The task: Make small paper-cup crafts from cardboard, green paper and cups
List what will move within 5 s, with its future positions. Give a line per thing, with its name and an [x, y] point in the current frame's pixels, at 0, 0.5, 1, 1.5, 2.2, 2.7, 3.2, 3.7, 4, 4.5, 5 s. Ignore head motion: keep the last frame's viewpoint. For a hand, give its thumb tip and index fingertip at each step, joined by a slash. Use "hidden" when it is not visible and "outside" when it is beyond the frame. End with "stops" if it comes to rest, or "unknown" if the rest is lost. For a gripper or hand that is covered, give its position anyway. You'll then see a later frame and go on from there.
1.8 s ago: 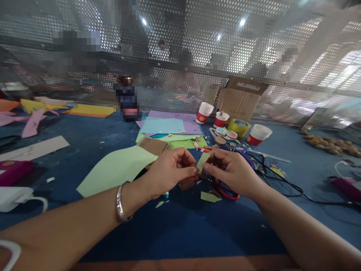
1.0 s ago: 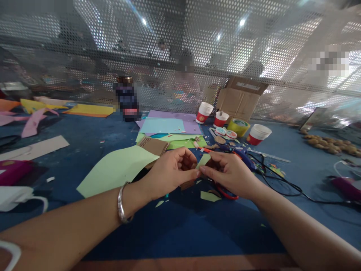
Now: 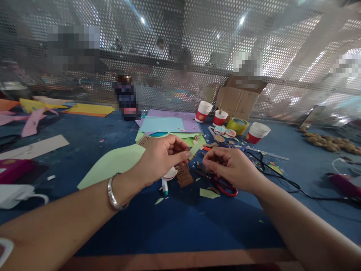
green paper strip with small cardboard tab: [193, 151] [191, 145] [198, 153] [200, 154] [182, 143] [179, 145] [183, 150] [185, 152] stops
blue hot glue gun: [244, 154] [244, 154] [244, 154] [244, 154] [244, 154] [242, 150] [253, 129] [263, 118] [239, 130] [230, 139] [229, 141]
left hand: [196, 155]/[189, 152] [193, 152]/[186, 149] [198, 159]/[193, 156] [205, 164]/[198, 155] [195, 150]/[189, 148] [192, 149]/[187, 145] [193, 155]/[188, 144] [195, 158]/[190, 147] [193, 156]/[188, 145] [194, 159]/[190, 148] [194, 159]/[190, 148]
right hand: [203, 162]/[205, 168] [207, 185]/[208, 187] [201, 166]/[202, 169] [203, 166]/[207, 170] [230, 151]/[236, 153] [241, 157]/[248, 157] [250, 137]/[255, 139] [257, 129]/[256, 130] [232, 148]/[241, 157] [224, 156]/[225, 158] [225, 157]/[231, 161]

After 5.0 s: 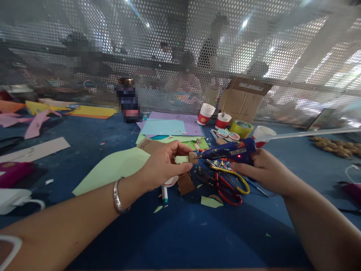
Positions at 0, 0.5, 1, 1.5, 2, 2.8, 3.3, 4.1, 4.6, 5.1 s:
blue hot glue gun: [235, 151] [235, 151] [235, 152] [235, 152] [236, 151] [237, 151] [238, 151] [245, 145] [246, 158] [245, 159]
left hand: [196, 166]/[191, 153] [196, 166]/[191, 154] [194, 167]/[193, 155] [193, 167]/[193, 154] [195, 164]/[192, 153] [195, 164]/[193, 153] [198, 163]/[193, 152] [195, 158]/[191, 147] [196, 161]/[193, 149] [193, 158]/[190, 146]
right hand: [228, 164]/[235, 168] [229, 164]/[250, 172] [229, 164]/[245, 173] [230, 163]/[245, 173] [230, 164]/[238, 170] [229, 164]/[234, 168] [229, 165]/[232, 168] [234, 148]/[245, 158] [236, 151]/[251, 159] [210, 202]/[210, 196]

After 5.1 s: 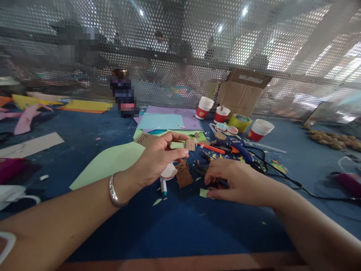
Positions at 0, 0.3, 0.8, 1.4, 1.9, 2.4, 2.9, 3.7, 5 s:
green paper strip with small cardboard tab: [181, 145] [181, 145] [185, 151] [191, 164] [192, 166] [193, 167] [192, 168] [187, 163] [182, 142]
pointed green paper piece: [204, 193] [206, 196] [207, 173] [206, 168] [206, 170] [206, 172] [205, 173] [203, 176] [197, 161]
left hand: [191, 150]/[188, 139] [191, 151]/[188, 139] [195, 159]/[193, 146] [201, 174]/[201, 160] [204, 178]/[203, 163] [199, 178]/[205, 167] [199, 180]/[205, 170] [207, 172]/[199, 165] [194, 153]/[189, 147]
right hand: [208, 194]/[208, 188] [207, 199]/[205, 193] [206, 177]/[209, 174] [204, 171]/[213, 164] [203, 172]/[213, 166] [201, 176]/[204, 169] [200, 177]/[205, 174] [203, 175]/[203, 174] [214, 155]/[212, 156]

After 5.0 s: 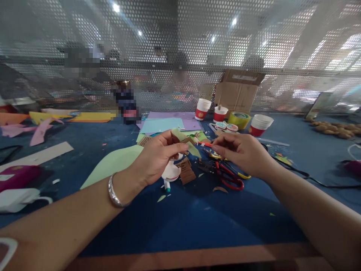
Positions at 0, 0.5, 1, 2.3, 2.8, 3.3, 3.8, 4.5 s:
green paper strip with small cardboard tab: [180, 136] [177, 131] [140, 125] [187, 146] [211, 182] [206, 190] [206, 190] [210, 188]
pointed green paper piece: [194, 151] [190, 145] hidden [194, 161] [214, 212] [209, 218] stops
left hand: [192, 146]/[188, 141] [184, 137]/[182, 136] [153, 123]/[145, 120] [193, 150]/[187, 146] [216, 201]/[212, 169] [213, 202]/[211, 178] [209, 203]/[211, 182] [215, 199]/[211, 177]
right hand: [213, 149]/[212, 150] [206, 154]/[204, 158] [229, 134]/[230, 138] [239, 134]/[240, 140] [237, 143]/[244, 151] [246, 136]/[251, 142] [245, 138]/[250, 145] [247, 135]/[251, 143]

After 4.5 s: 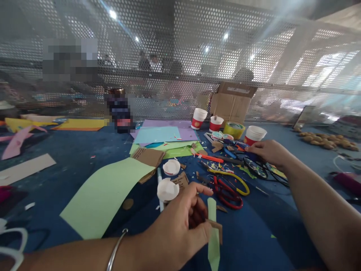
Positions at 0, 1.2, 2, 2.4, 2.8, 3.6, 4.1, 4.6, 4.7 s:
green paper strip with small cardboard tab: [213, 213] [217, 216] [213, 198] [216, 205] [205, 184] [200, 177] [200, 176] stops
pointed green paper piece: [214, 251] [218, 243] [217, 227] [215, 230] [210, 210] [208, 202] [207, 201] [208, 198] [209, 198]
left hand: [219, 227]/[213, 199] [217, 238]/[218, 205] [211, 213]/[209, 186] [215, 221]/[213, 198] [207, 193]/[200, 175] [205, 186]/[195, 170] [208, 190]/[194, 169] [207, 187]/[194, 168] [208, 186]/[194, 168]
right hand: [245, 148]/[248, 155] [233, 148]/[239, 158] unknown

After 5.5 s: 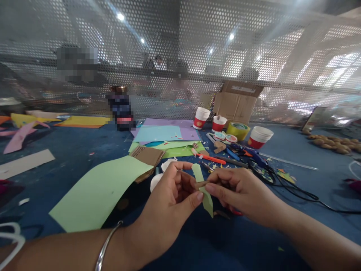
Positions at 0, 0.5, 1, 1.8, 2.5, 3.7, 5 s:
green paper strip with small cardboard tab: [198, 175] [198, 176] [192, 170] [209, 211] [210, 211] hidden [207, 183]
pointed green paper piece: [207, 202] [207, 203] [197, 196] [206, 249] [205, 249] hidden [191, 195]
printed brown cardboard rectangle: [179, 181] [179, 181] [179, 181] [179, 181] [179, 181] [179, 187] [204, 221]
left hand: [207, 189]/[193, 169] [205, 190]/[195, 171] [196, 184]/[188, 165] [210, 226]/[212, 199] [210, 223]/[210, 198] unknown
right hand: [202, 189]/[209, 195] [203, 190]/[211, 198] [208, 178]/[214, 192] [222, 173]/[227, 179] [224, 183]/[231, 189] [186, 203]/[181, 191] [213, 198]/[210, 204]

